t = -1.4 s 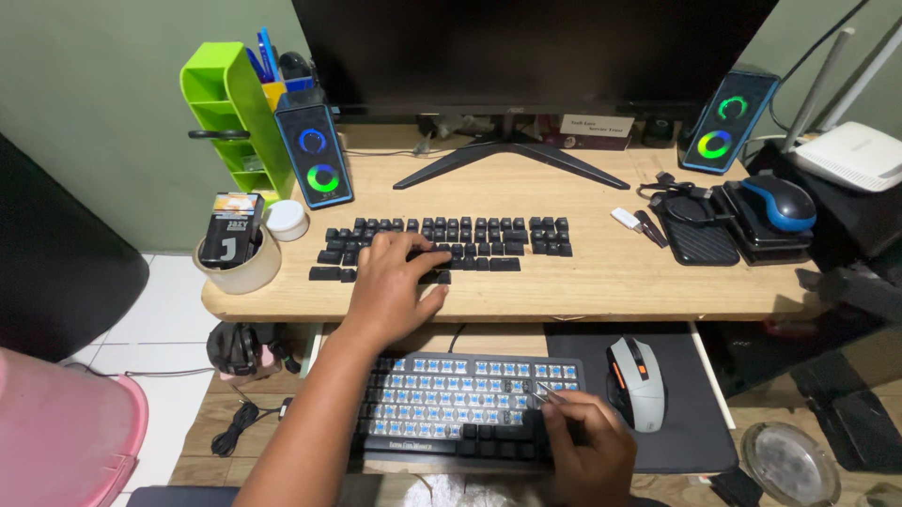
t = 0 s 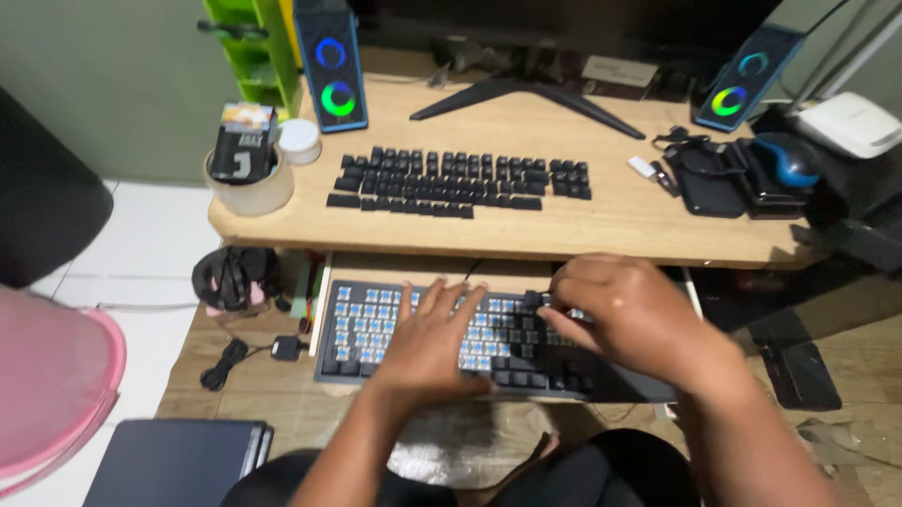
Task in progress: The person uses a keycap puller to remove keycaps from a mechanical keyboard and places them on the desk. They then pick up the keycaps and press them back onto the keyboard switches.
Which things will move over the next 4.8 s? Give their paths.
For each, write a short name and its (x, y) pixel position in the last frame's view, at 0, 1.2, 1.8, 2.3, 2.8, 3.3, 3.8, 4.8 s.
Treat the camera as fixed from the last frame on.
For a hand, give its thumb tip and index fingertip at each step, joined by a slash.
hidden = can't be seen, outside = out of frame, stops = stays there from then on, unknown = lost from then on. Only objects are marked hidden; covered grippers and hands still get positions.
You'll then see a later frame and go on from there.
wire keycap puller: (545, 299) (564, 338) (551, 346) (535, 349) (543, 342) (552, 335) (562, 326) (591, 342)
small black keycap: (533, 300) (481, 214) (478, 208) (490, 213) stops
small black keycap: hidden hidden hidden hidden hidden hidden (545, 329) (519, 208)
left hand: (489, 380)/(480, 281) (502, 223)/(499, 199) (480, 217)/(477, 181) (483, 205)/(467, 176) (486, 402)/(495, 300) (476, 400)/(481, 300) (529, 375)/(517, 306) (525, 225)/(518, 203)
right hand: (549, 317)/(569, 307) (574, 349)/(577, 345) (558, 358)/(560, 357) (541, 360)/(547, 352) (515, 379)/(517, 372) (517, 373)/(506, 367) (562, 343)/(579, 338) (593, 357)/(603, 353)

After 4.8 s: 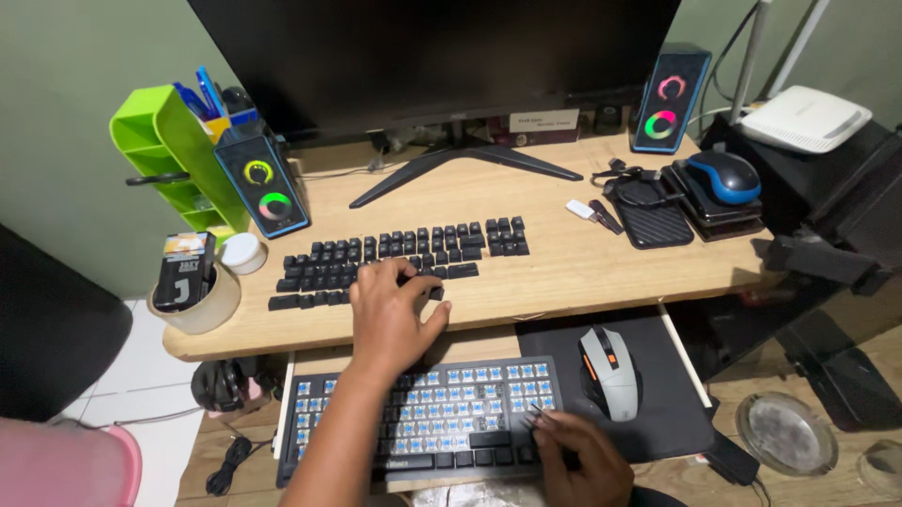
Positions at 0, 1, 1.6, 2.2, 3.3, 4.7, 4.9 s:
wire keycap puller: (536, 415) hidden hidden (495, 401) (545, 324) (475, 284) (470, 282)
wide black shift keycap: (489, 438) hidden hidden (523, 386) (461, 338) (472, 283) (468, 287)
left hand: (445, 308)/(434, 289) (453, 494)/(465, 391) (455, 493)/(462, 391) (455, 492)/(452, 383) (460, 348)/(444, 326) (372, 399)/(364, 387) (372, 402)/(365, 390)
right hand: (539, 432)/(549, 427) (476, 460)/(482, 454) (513, 488)/(492, 459) (514, 426)/(526, 413) (539, 335)/(546, 350) (474, 294)/(494, 300) (469, 296)/(487, 300)

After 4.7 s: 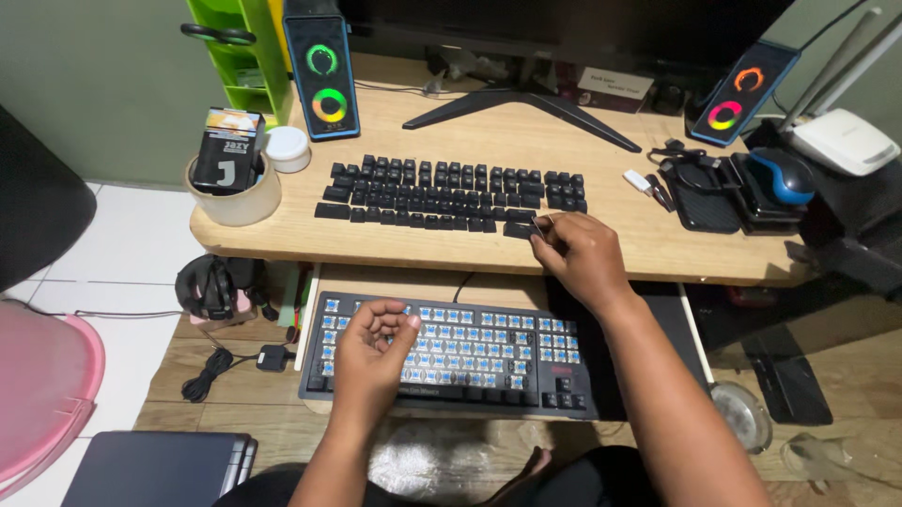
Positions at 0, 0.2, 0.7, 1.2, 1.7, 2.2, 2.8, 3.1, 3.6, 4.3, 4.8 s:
wire keycap puller: (537, 228) (533, 225) hidden hidden hidden hidden (306, 370) (334, 370) (418, 334) (422, 361) hidden
black Ctrl keycap: (316, 383) (316, 383) (316, 383) (316, 383) hidden hidden (316, 379) (333, 383) (324, 273) (323, 215) (328, 220)
left hand: (417, 322)/(406, 310) (415, 326)/(406, 313) (305, 390)/(287, 350) (297, 394)/(297, 365) (295, 391)/(297, 367) (321, 404)/(292, 362) (329, 388)/(292, 355) (348, 377)/(325, 355) (339, 269)/(320, 260) (330, 223)/(308, 218) (292, 307)/(279, 265)
right hand: (533, 238)/(554, 247) (529, 239)/(547, 246) (414, 366)/(426, 356) (320, 395)/(334, 384) (324, 388)/(311, 380) (302, 393)/(297, 381) (310, 376)/(328, 361) (336, 384)/(356, 372) (416, 350)/(429, 351) (428, 370)/(438, 371) (333, 385)/(348, 370)

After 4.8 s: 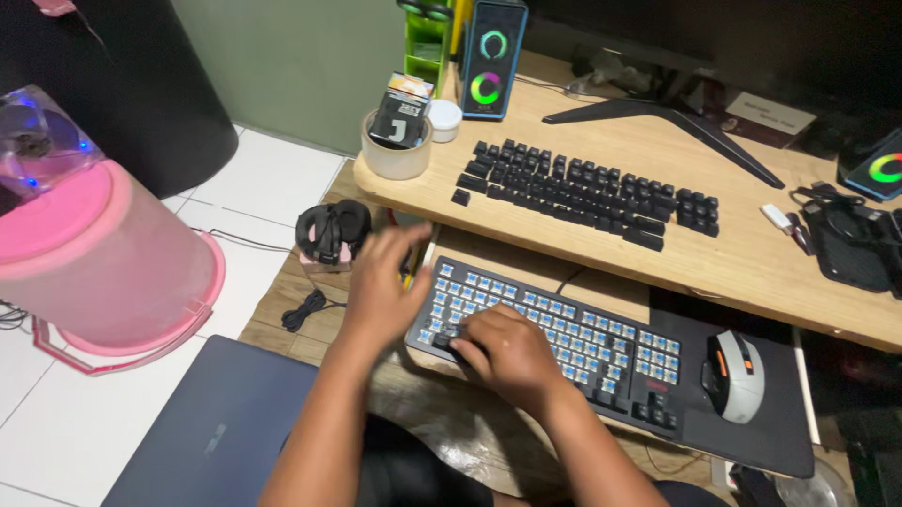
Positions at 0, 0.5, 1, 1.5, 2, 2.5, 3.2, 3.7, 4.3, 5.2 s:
wire keycap puller: hidden hidden hidden (466, 296) (521, 322) (574, 331) (548, 366) hidden hidden (528, 360)
black Windows keycap: (441, 341) (446, 326) (451, 310) (456, 291) (509, 322) (484, 240) (479, 212) stops
black Alt keycap: (465, 351) (465, 351) (465, 351) (465, 351) (465, 351) (465, 351) (465, 351) (465, 351) (486, 357) (521, 366)
left hand: (428, 269)/(426, 229) (439, 370)/(417, 302) (441, 369)/(416, 300) (446, 365)/(415, 299) (513, 339)/(505, 308) (508, 248)/(490, 235) (499, 214)/(485, 204) (472, 352)/(460, 278) (454, 375)/(435, 296) (528, 383)/(523, 363)
right hand: (453, 346)/(466, 337) (437, 356)/(439, 349) (445, 354)/(446, 349) (474, 319)/(481, 302) (521, 335)/(540, 330) (572, 345)/(578, 346) (553, 382)/(559, 382) (504, 348)/(519, 341) (464, 370)/(466, 356) (528, 383)/(548, 378)

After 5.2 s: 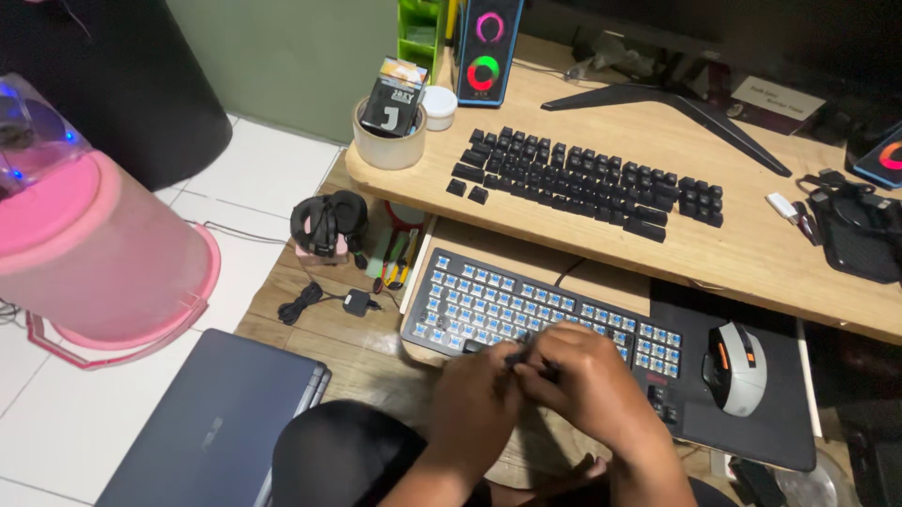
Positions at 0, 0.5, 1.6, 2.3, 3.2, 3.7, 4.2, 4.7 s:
wire keycap puller: (521, 352) (580, 354) hidden hidden hidden hidden (577, 343) (630, 357)
black Alt keycap: (514, 358) (491, 239) (497, 206) stops
black spacebar with white lettering: (482, 349) (482, 349) (482, 349) hidden (503, 360) (508, 365) (529, 342) (570, 348)
left hand: (521, 376)/(516, 355) (511, 252)/(493, 234) (470, 347)/(475, 270) (465, 373)/(496, 289) (473, 384)/(491, 286) (470, 385)/(500, 294) (488, 378)/(501, 280) (548, 352)/(559, 332)
right hand: (521, 375)/(542, 370) (576, 367)/(591, 369) (498, 354)/(511, 347) (483, 370)/(485, 361) (538, 379)/(534, 372) (558, 385)/(555, 381) (594, 384)/(588, 364) (631, 386)/(657, 377)

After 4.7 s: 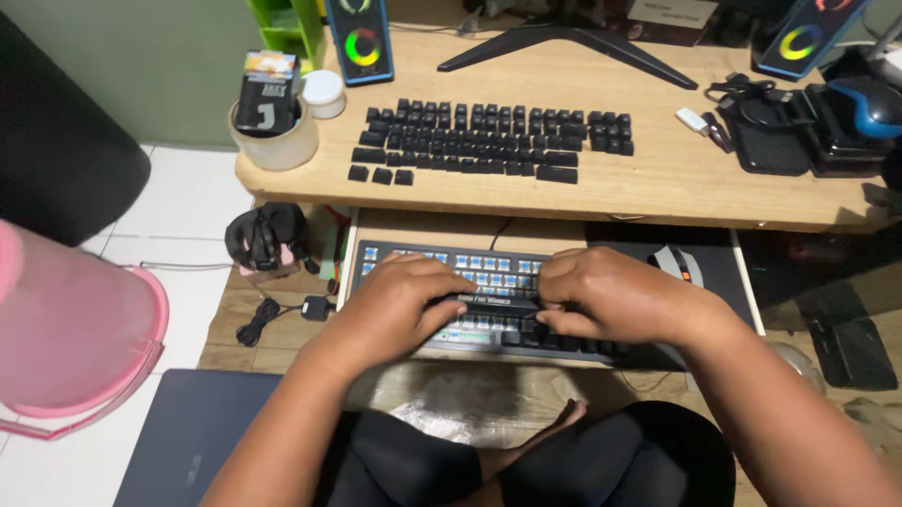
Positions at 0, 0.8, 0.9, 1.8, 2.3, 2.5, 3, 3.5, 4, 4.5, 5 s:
wire keycap puller: (538, 297) (588, 306) (586, 314) hidden hidden hidden hidden (529, 332) (556, 318) (545, 323) (580, 315)
black spacebar with white lettering: (490, 301) (486, 188) (485, 166) (458, 181) stops
black Alt keycap: hidden (502, 337) (502, 337) (502, 337) (502, 337) (502, 340) (509, 337) (518, 334) (533, 334) (523, 339) (506, 227)
left hand: (460, 312)/(468, 289) (463, 219)/(468, 179) (454, 183)/(464, 144) (464, 365)/(488, 274) (472, 358)/(493, 268) (472, 360)/(491, 267) (473, 360)/(488, 262) (519, 348)/(519, 325) (532, 347)/(546, 327) (536, 353)/(543, 332) (530, 223)/(534, 213)
right hand: (544, 325)/(567, 310) (605, 308)/(603, 323) (603, 321)/(600, 334) (522, 354)/(524, 347) (520, 345)/(518, 340) (519, 342)/(517, 339) (533, 333)/(534, 325) (540, 351)/(554, 336) (565, 344)/(562, 334) (548, 333)/(549, 336) (597, 328)/(596, 326)

